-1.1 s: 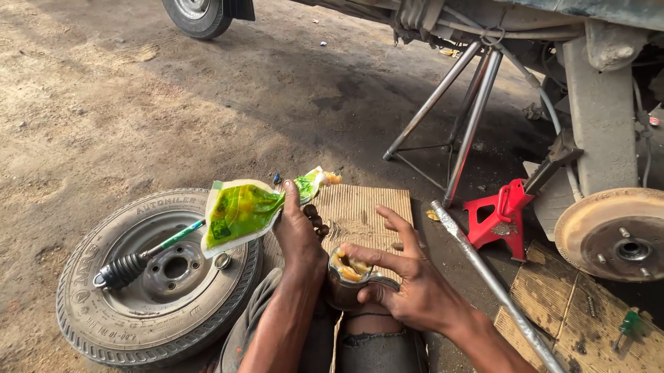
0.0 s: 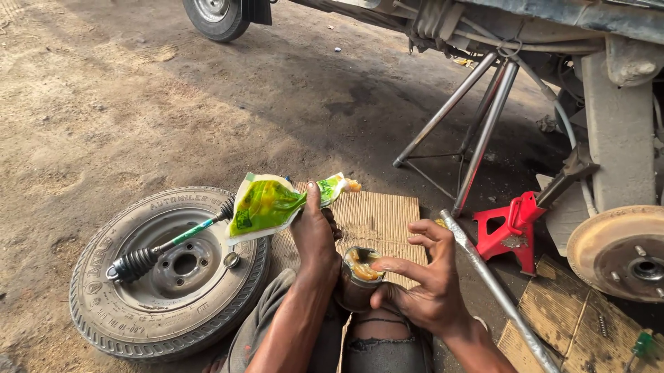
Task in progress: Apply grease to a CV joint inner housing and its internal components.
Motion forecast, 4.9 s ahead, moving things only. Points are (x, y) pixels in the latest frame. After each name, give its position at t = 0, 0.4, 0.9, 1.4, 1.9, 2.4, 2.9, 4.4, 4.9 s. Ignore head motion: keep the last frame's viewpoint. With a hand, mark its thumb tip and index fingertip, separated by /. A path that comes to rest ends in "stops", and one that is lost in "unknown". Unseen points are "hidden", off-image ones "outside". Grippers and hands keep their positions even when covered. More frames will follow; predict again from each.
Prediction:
green and yellow grease pouch: (273, 204) (273, 201) (277, 202) (276, 200) (276, 201) (277, 205) (278, 203) (286, 196) (281, 198)
left hand: (309, 187)/(323, 205) (311, 184)/(325, 203) (316, 185)/(330, 205) (316, 184)/(329, 203) (317, 187)/(330, 203) (316, 187)/(330, 198) (316, 185)/(329, 203) (326, 186)/(337, 205) (323, 187)/(333, 207)
right hand: (368, 306)/(376, 268) (368, 304)/(366, 255) (374, 303)/(377, 255) (366, 306)/(368, 260) (379, 299)/(368, 271) (363, 303)/(357, 247) (373, 295)/(375, 241) (376, 291)/(366, 257) (392, 279)/(373, 261)

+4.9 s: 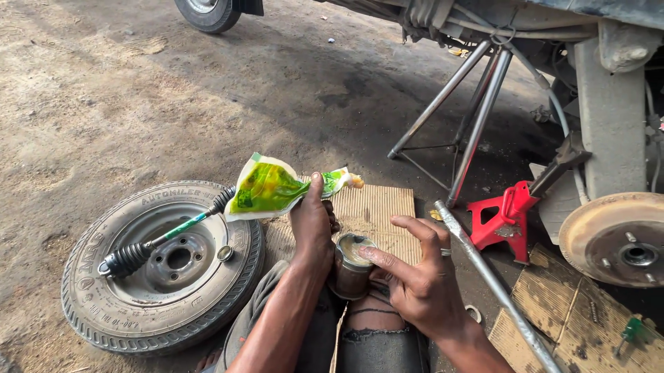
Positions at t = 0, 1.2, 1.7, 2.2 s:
green and yellow grease pouch: (272, 189) (290, 168) (375, 107) (402, 129)
left hand: (315, 177)/(325, 197) (330, 167)/(337, 176) (360, 112)/(357, 132) (388, 129)/(385, 134)
right hand: (385, 269)/(365, 252) (393, 217)/(423, 151) (368, 108)/(403, 21) (398, 152)/(412, 65)

